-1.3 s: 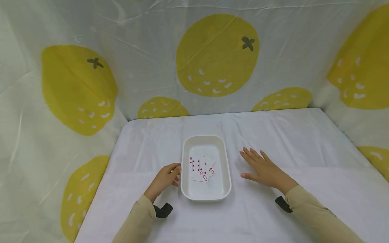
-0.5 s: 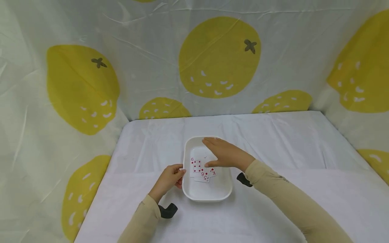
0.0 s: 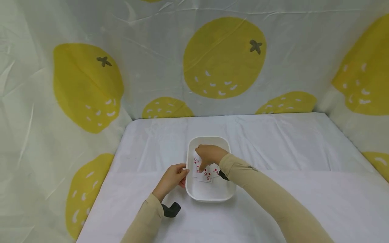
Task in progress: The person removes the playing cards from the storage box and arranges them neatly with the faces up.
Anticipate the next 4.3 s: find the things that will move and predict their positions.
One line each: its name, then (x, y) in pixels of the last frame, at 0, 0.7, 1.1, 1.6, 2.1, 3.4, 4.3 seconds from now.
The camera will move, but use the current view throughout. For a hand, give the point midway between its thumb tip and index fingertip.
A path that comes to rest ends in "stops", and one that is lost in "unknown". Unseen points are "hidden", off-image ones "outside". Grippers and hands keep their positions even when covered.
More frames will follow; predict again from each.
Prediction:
six of diamonds card: (198, 167) (197, 168) (197, 168) (200, 159) (226, 151) (242, 170) hidden
right hand: (203, 164) (203, 171) (203, 173) (206, 163) (232, 154) (244, 164) (203, 155)

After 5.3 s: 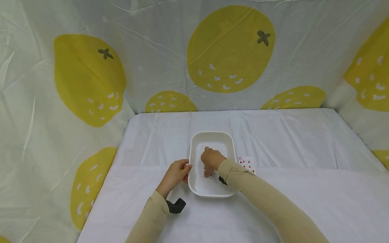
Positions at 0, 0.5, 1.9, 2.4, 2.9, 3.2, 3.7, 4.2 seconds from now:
five of diamonds card: (209, 171) (208, 169) (258, 163) (261, 168) stops
right hand: (211, 172) (210, 167) (264, 161) (267, 167) (261, 161) (248, 152) (214, 152) (208, 164)

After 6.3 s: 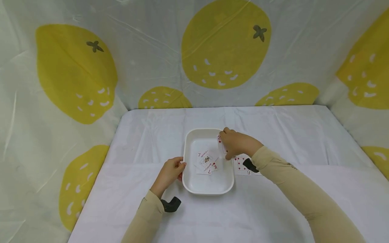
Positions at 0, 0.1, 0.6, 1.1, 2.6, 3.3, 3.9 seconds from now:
two of diamonds card: (222, 146) (229, 148) (262, 157) (275, 164) (280, 164) stops
right hand: (227, 148) (235, 148) (268, 158) (281, 165) (215, 149) (204, 164) (206, 165)

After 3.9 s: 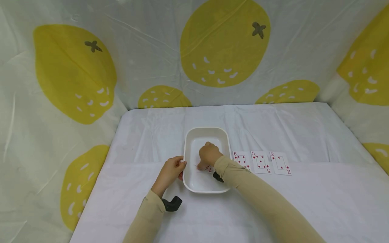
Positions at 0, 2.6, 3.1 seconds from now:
joker card: (206, 164) (304, 169) hidden
right hand: (206, 164) (291, 154) unknown

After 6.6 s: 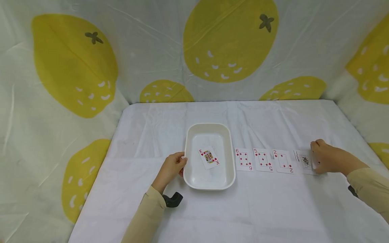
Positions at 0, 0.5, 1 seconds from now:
seven of diamonds card: (314, 161) (322, 165) (329, 170)
right hand: (318, 159) (326, 165) (311, 151)

